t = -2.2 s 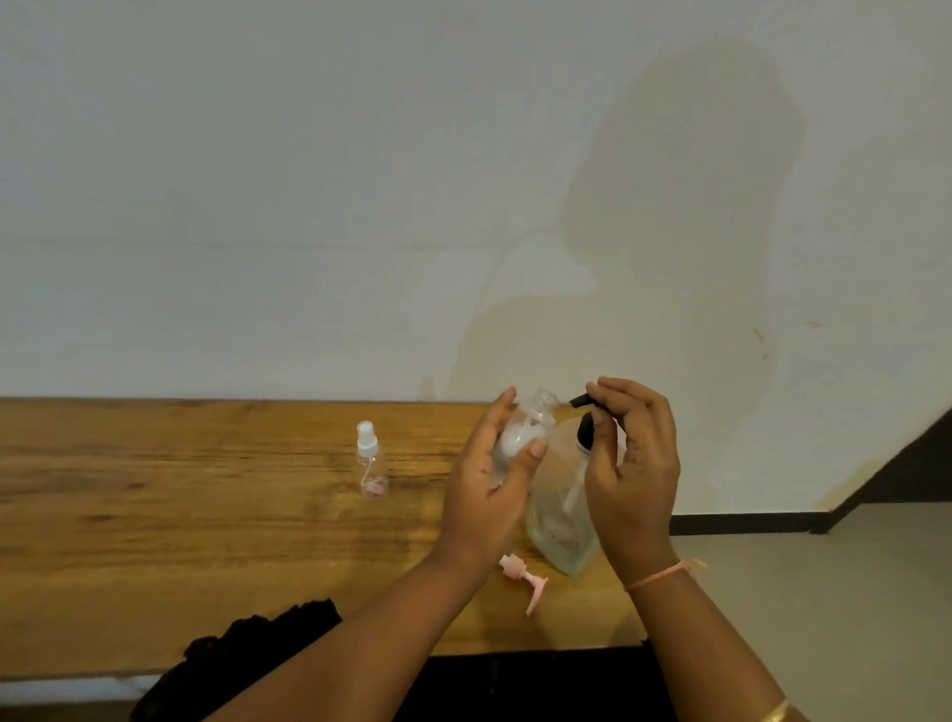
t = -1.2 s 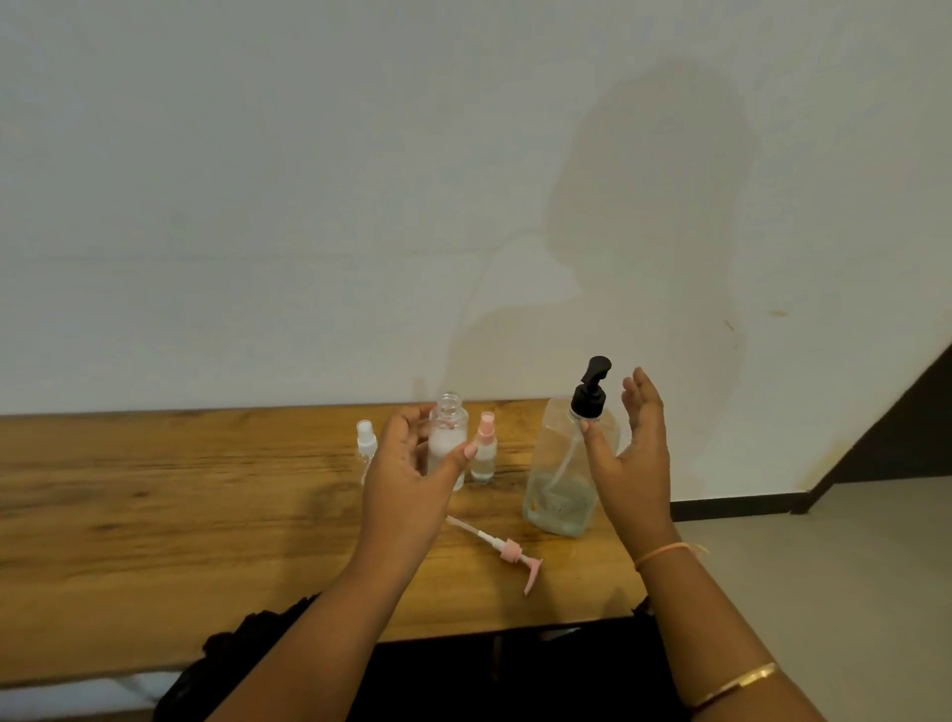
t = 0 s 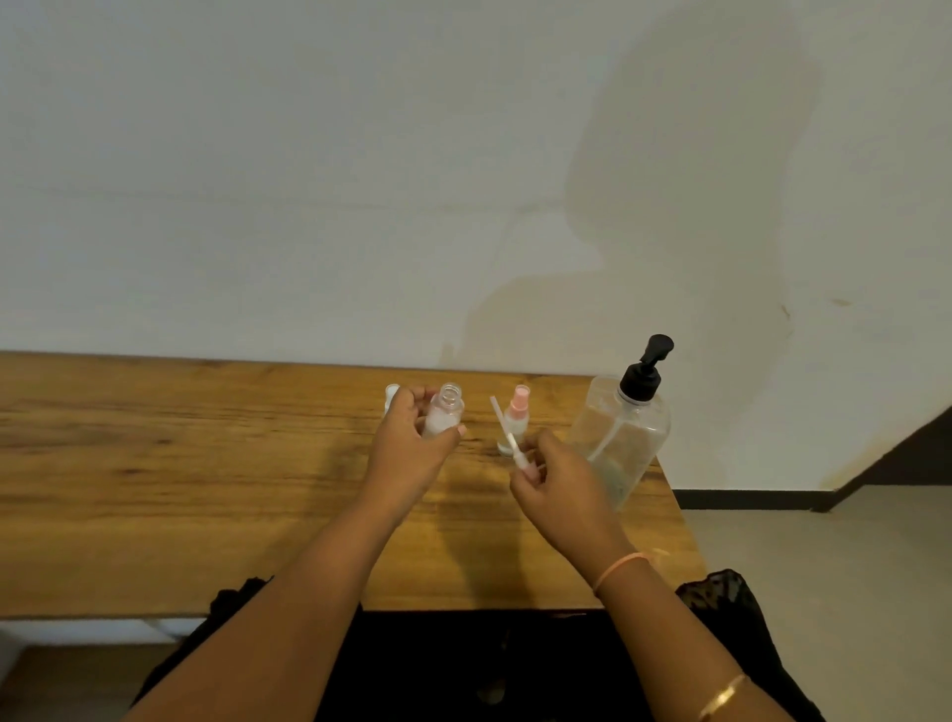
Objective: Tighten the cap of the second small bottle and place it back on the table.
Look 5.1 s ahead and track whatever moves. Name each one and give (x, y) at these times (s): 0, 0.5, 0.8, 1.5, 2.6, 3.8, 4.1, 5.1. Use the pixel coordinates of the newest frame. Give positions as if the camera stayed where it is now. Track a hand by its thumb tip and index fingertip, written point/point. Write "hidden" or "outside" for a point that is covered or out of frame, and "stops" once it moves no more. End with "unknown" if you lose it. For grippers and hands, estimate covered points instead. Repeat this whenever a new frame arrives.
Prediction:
small clear bottle: (440, 417) (436, 419) (450, 437) (489, 444) (511, 441) (518, 450) (520, 459) (518, 462)
pink pump cap with tube: (528, 469) (530, 443) (524, 434) (517, 416) (523, 400) (538, 407) (532, 405) (530, 404)
left hand: (469, 425)/(445, 392) (460, 428)/(445, 396) (477, 442)/(468, 416) (519, 459)/(504, 414) (534, 451)/(516, 408) (541, 462)/(522, 425) (543, 461)/(524, 435) (538, 460)/(531, 423)
right hand: (513, 463)/(512, 444) (514, 447)/(505, 423) (529, 452)/(518, 426) (510, 429)/(526, 365) (516, 412)/(549, 349) (508, 416)/(514, 394) (529, 413)/(520, 384) (521, 412)/(511, 389)

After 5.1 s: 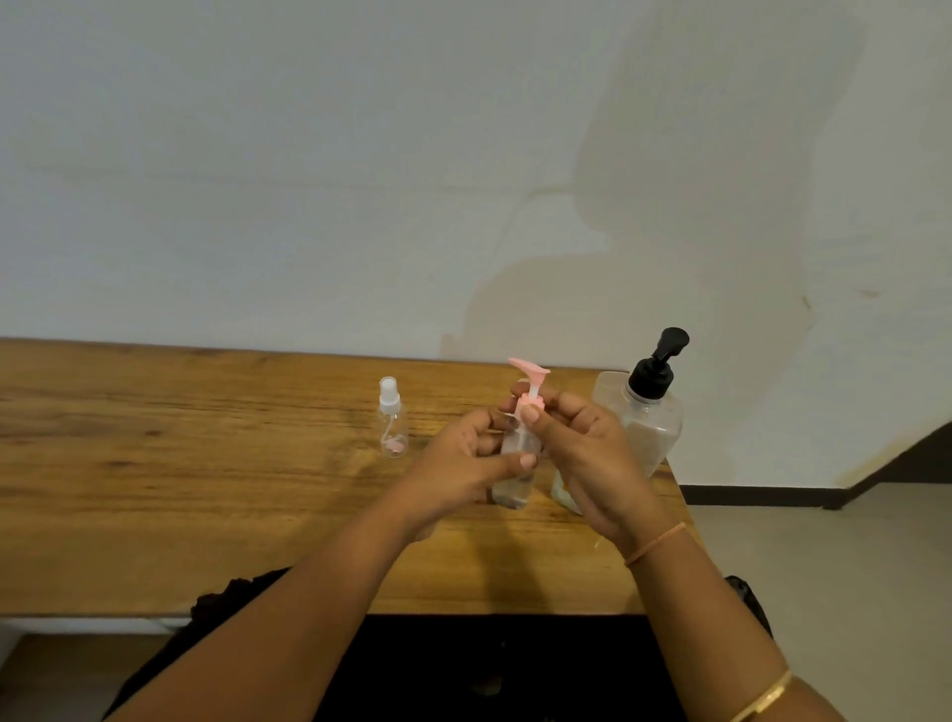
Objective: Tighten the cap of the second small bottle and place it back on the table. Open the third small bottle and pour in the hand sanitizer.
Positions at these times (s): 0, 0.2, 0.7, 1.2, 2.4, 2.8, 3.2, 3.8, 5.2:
small clear bottle: (518, 463) (532, 488) (518, 470) (516, 489) (450, 448) (455, 437) (450, 436) (460, 444) (449, 419)
pink pump cap with tube: (530, 403) (540, 418) (534, 410) (525, 412) (456, 389) (462, 397) (470, 393) (471, 400) (453, 390)
left hand: (538, 462)/(532, 421) (547, 486)/(555, 449) (537, 465)/(539, 417) (531, 470)/(562, 454) (467, 445)/(472, 397) (477, 449)/(473, 407) (484, 437)/(474, 401) (445, 458)/(423, 401) (403, 433)/(386, 407)
right hand: (520, 410)/(510, 386) (535, 421)/(496, 393) (521, 411)/(502, 402) (516, 409)/(476, 383) (446, 394)/(425, 379) (455, 402)/(441, 371) (454, 395)/(446, 378) (451, 422)/(464, 409) (461, 433)/(481, 402)

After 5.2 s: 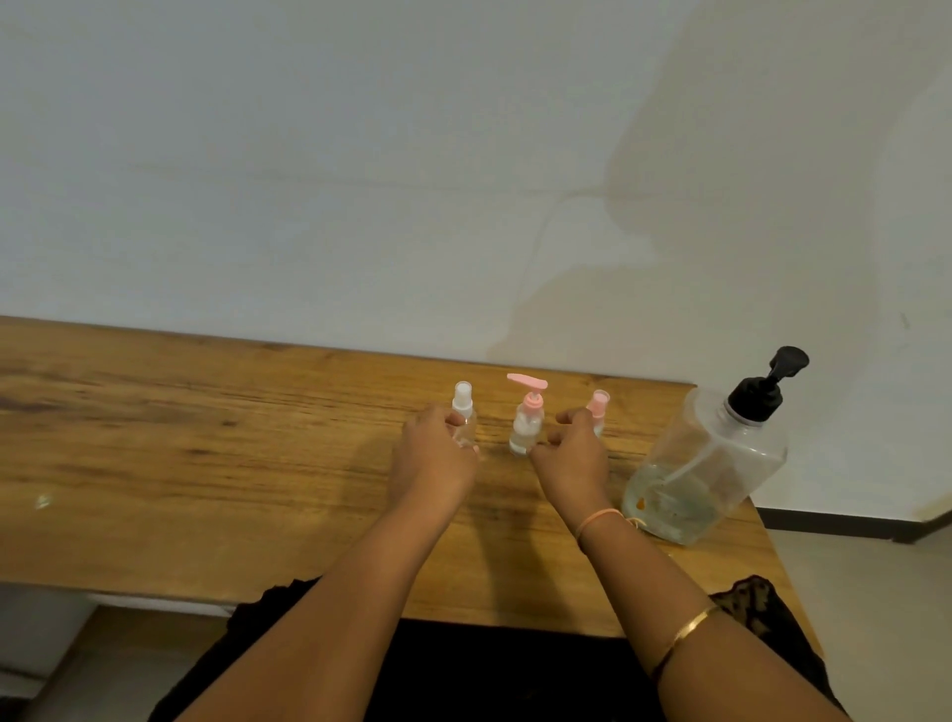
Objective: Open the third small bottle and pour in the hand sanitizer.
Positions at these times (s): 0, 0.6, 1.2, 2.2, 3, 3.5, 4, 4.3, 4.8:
small clear bottle: (464, 429) (467, 429) (530, 471) (542, 443) (542, 445) (544, 445) (545, 447) (547, 449) (528, 435)
white spray cap with tube: (463, 397) (468, 402) (550, 426) (578, 409) (586, 415) (593, 418) (600, 438) (602, 439) (707, 433)
left hand: (477, 439)/(459, 411) (489, 428)/(457, 404) (557, 465)/(527, 455) (567, 444)/(544, 411) (573, 448)/(549, 410) (577, 448)/(553, 409) (558, 454)/(548, 406) (561, 454)/(554, 407) (539, 442)/(522, 404)
right hand: (534, 442)/(553, 411) (498, 434)/(517, 410) (511, 434)/(540, 425) (543, 421)/(595, 358) (551, 434)/(607, 348) (560, 428)/(609, 343) (570, 414)/(587, 398) (561, 435)/(570, 410) (672, 416)/(680, 410)

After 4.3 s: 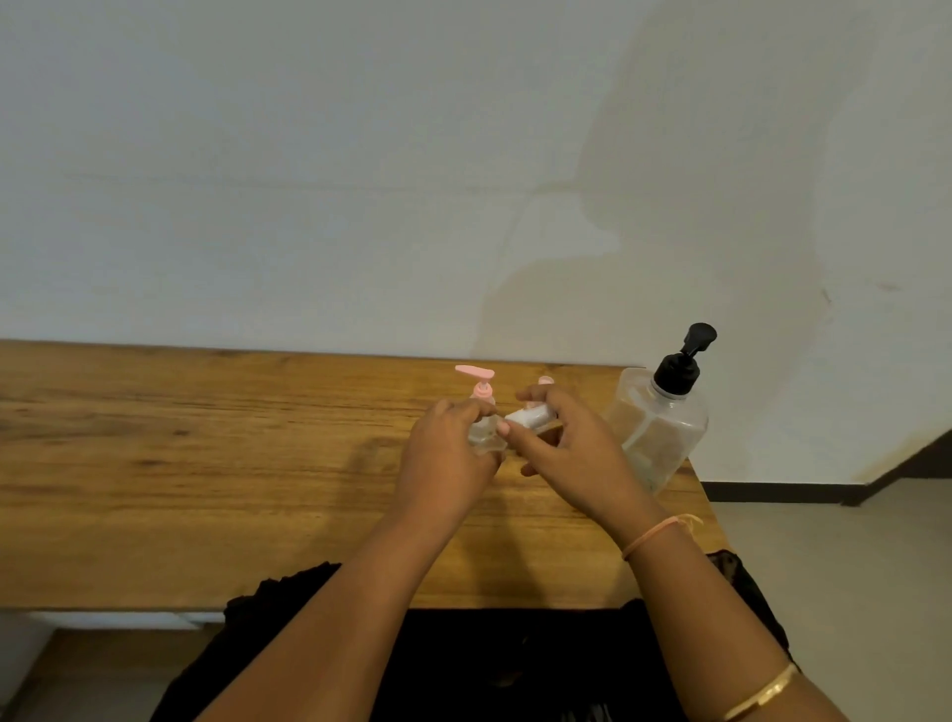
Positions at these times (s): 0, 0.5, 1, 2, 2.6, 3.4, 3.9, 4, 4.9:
small clear bottle: (485, 433) (468, 421) (463, 412) (495, 424) (496, 428) (549, 408) (548, 409) (550, 410) (597, 405)
white spray cap with tube: (530, 418) (619, 405) (560, 495) (549, 533) (531, 532) (569, 528) stops
large sanitizer bottle with black pump: (656, 427) (656, 427) (656, 427) (656, 427) (656, 427) (656, 427) (645, 438) (638, 440) (651, 446)
left hand: (505, 439)/(497, 394) (485, 429)/(469, 394) (476, 426)/(456, 391) (512, 439)/(495, 402) (515, 441)/(494, 403) (566, 414)/(556, 381) (567, 417)/(557, 384) (572, 421)/(560, 385) (642, 408)/(617, 378)
right hand: (499, 419)/(508, 395) (599, 394)/(603, 387) (556, 487)/(551, 476) (605, 431)/(594, 424) (536, 507)/(531, 480) (658, 387)/(717, 345) (637, 383)/(653, 362) (633, 387)/(645, 362) (678, 348)/(680, 320)

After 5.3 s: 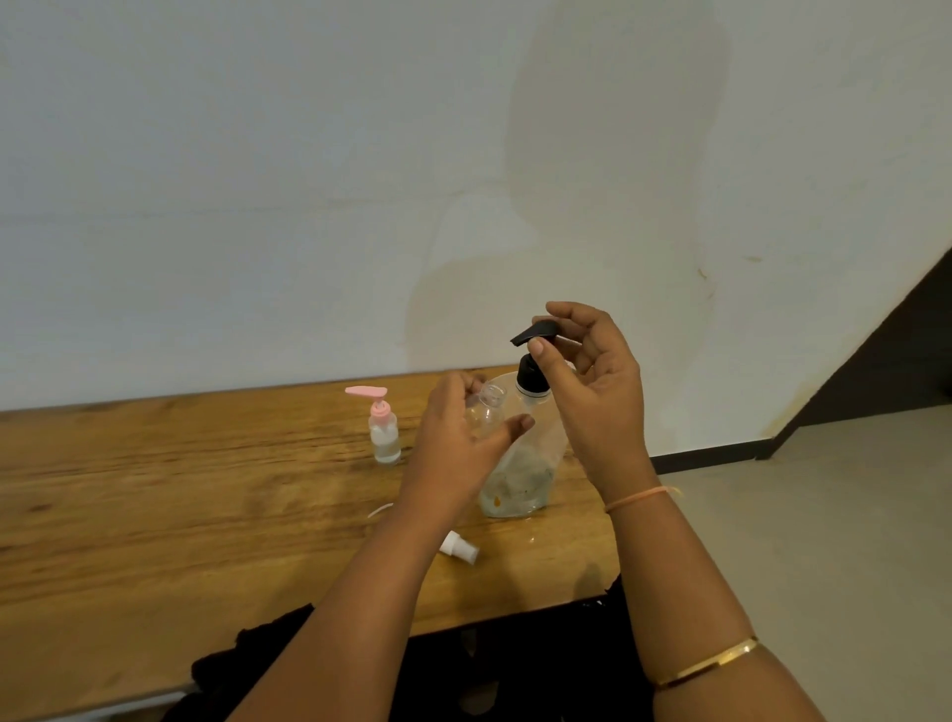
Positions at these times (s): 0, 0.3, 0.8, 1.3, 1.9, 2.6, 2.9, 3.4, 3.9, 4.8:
small clear bottle: (480, 409) (480, 395) (488, 364) (485, 369) (485, 367) (486, 363) (483, 373) (484, 370) (486, 368) (481, 374)
left hand: (533, 410)/(488, 388) (527, 394)/(465, 355) (509, 385)/(487, 340) (521, 389)/(507, 320) (509, 388)/(508, 318) (512, 391)/(494, 302) (507, 395)/(491, 345) (509, 388)/(498, 327) (515, 389)/(501, 324) (514, 388)/(498, 335)
right hand: (536, 342)/(547, 312) (546, 346)/(538, 318) (547, 349)/(537, 326) (543, 355)/(530, 338) (556, 353)/(539, 330) (559, 354)/(540, 332) (557, 364)/(538, 343) (558, 359)/(539, 338) (559, 356)/(540, 335) (551, 366)/(535, 344)

